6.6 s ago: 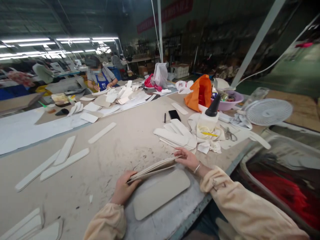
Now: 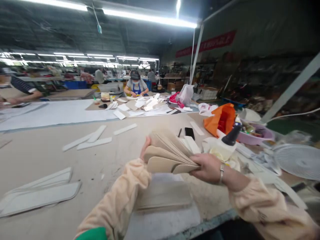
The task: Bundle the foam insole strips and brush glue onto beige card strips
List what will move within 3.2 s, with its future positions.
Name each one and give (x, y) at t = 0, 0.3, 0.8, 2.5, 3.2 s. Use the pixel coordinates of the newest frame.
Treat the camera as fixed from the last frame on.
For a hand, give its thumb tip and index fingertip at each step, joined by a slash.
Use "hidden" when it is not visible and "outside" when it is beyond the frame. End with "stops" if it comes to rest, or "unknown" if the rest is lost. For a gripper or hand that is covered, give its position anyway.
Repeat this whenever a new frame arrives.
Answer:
thick stack of beige card strips: (169, 155) (145, 159) (145, 165) (158, 168) (160, 170)
left hand: (147, 138)/(162, 140) (135, 149)/(140, 149) unknown
right hand: (191, 174)/(191, 170) (166, 166)/(165, 162) (164, 174)/(154, 157) (175, 176)/(173, 159) (178, 174)/(175, 165)

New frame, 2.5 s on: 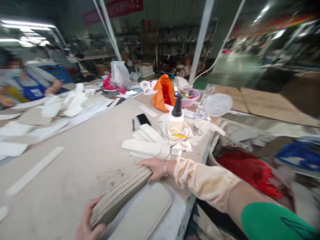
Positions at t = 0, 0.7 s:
right hand: (146, 185)/(134, 167) (148, 180)/(141, 171)

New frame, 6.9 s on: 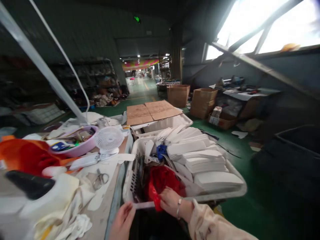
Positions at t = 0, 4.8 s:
red plastic bag: (162, 184) (155, 137)
left hand: (133, 202)/(130, 199) (129, 112)/(131, 118)

